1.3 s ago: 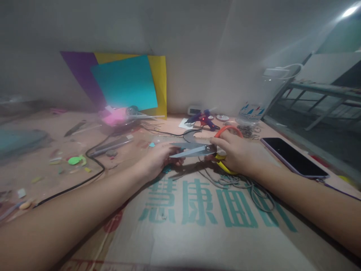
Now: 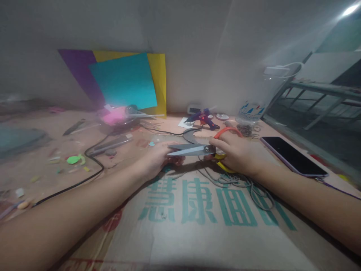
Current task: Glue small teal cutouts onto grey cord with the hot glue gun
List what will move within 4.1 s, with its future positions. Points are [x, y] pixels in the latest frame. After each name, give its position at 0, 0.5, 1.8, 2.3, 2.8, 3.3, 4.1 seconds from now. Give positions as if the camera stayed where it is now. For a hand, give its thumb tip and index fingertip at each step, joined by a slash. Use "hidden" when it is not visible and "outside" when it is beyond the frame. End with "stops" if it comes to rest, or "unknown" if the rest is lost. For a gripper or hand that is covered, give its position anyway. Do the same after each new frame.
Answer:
orange and yellow handled scissors: [209, 150] [210, 135] [215, 138] stops
small teal cutout: hidden [182, 147] [193, 160] [192, 160] [194, 162] [193, 163] hidden
left hand: [182, 151]/[185, 154] [183, 144]/[182, 155] [191, 157]/[188, 164] [194, 165]/[191, 162] [191, 163]/[191, 161] [190, 162]/[190, 165] [192, 163]/[190, 166]
right hand: [209, 154]/[210, 144] [210, 146]/[211, 133] [195, 161]/[192, 166] [197, 162]/[196, 166] stops

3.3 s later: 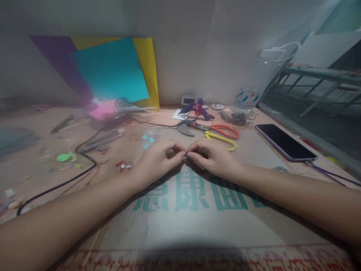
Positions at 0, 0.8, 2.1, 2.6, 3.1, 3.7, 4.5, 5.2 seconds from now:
left hand: [183, 153]/[183, 156] [184, 154]/[183, 157] [184, 152]/[184, 156] [184, 151]/[184, 154] [186, 157]/[184, 160] [185, 152]/[183, 157] [180, 148]/[181, 149] [184, 149]/[184, 153]
right hand: [189, 154]/[188, 157] [189, 152]/[189, 155] [189, 153]/[189, 157] [190, 148]/[190, 153] [189, 151]/[189, 155] [189, 148]/[190, 154] [192, 143]/[190, 143] [190, 147]/[191, 153]

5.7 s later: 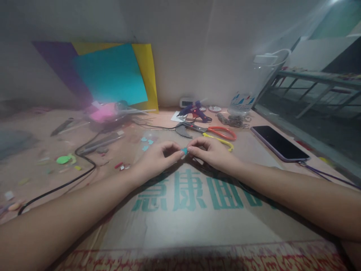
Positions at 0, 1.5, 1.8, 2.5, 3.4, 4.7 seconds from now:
orange and yellow handled scissors: [204, 129] [206, 127] [206, 128] [200, 141] [200, 142] [205, 130]
small teal cutout: [185, 151] [178, 142] [175, 139] [177, 139] hidden [181, 147]
left hand: [183, 153]/[182, 157] [178, 143]/[175, 147] [175, 140]/[173, 143] [174, 146]/[176, 142] [176, 147]/[179, 143] [178, 149]/[179, 149]
right hand: [187, 149]/[188, 152] [211, 136]/[206, 123] [202, 141]/[200, 125] [198, 154]/[196, 136] [198, 156]/[197, 140] [207, 134]/[206, 128]

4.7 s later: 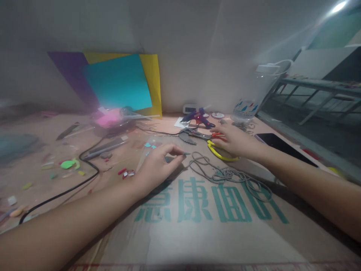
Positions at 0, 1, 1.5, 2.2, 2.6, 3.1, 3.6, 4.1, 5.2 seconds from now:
small teal cutout: [185, 154] [191, 160] [189, 159] [191, 162] [193, 159] stops
left hand: [182, 156]/[183, 156] [186, 161]/[189, 158] [186, 159]/[185, 166] [187, 158]/[183, 169] [186, 159]/[178, 168] [182, 150]/[180, 161] [181, 159]/[180, 159] stops
right hand: [212, 141]/[209, 135] [196, 164]/[195, 165] [196, 163]/[195, 159] [193, 158]/[193, 163] [194, 155]/[194, 159] stops

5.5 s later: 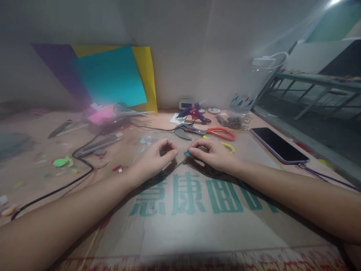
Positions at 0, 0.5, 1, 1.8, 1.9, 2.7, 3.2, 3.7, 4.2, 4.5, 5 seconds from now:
small teal cutout: [187, 154] [187, 154] [187, 154] [193, 144] [192, 146] [188, 155] [184, 153] [186, 154] [186, 161] [185, 162] [183, 152]
left hand: [177, 151]/[175, 152] [174, 154]/[174, 152] [178, 150]/[175, 152] [171, 134]/[168, 146] [170, 141]/[164, 152] [174, 164]/[172, 161] [182, 153]/[181, 161] [182, 154]/[181, 156] [183, 159]/[181, 159] [182, 160]/[181, 162] [181, 151]/[179, 156]
right hand: [189, 149]/[189, 154] [190, 150]/[189, 154] [190, 150]/[189, 154] [194, 141]/[195, 147] [193, 142]/[194, 147] [190, 151]/[191, 154] [191, 152]/[187, 154] [189, 151]/[187, 157] [185, 157]/[187, 161] [184, 158]/[187, 162] [188, 152]/[190, 156]

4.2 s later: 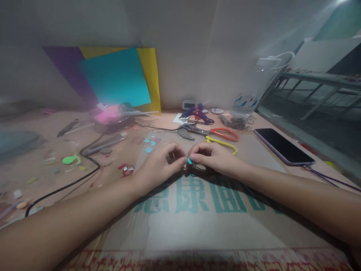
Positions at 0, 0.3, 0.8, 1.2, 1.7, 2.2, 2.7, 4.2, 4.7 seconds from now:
small teal cutout: [190, 161] [189, 161] [187, 152] [184, 149] [179, 145] [185, 150] [188, 155] [182, 148] [179, 145]
dark blue hot glue gun: [197, 114] [197, 114] [197, 114] [197, 114] [197, 114] [197, 114] [196, 112] [277, 87] [220, 142]
grey cord: hidden hidden hidden [202, 156] [211, 164] [224, 163] stops
left hand: [187, 158]/[184, 159] [186, 159]/[184, 161] [185, 151]/[183, 156] [185, 147]/[182, 153] [179, 142]/[177, 150] [184, 148]/[181, 155] [187, 152]/[184, 158] [181, 146]/[177, 155] [175, 143]/[174, 152]
right hand: [189, 157]/[191, 161] [188, 158]/[190, 162] [191, 151]/[193, 156] [196, 148]/[196, 153] [204, 160]/[207, 164] [213, 133]/[211, 131] [197, 120]/[199, 119] [250, 101]/[254, 107] [210, 149]/[211, 151]

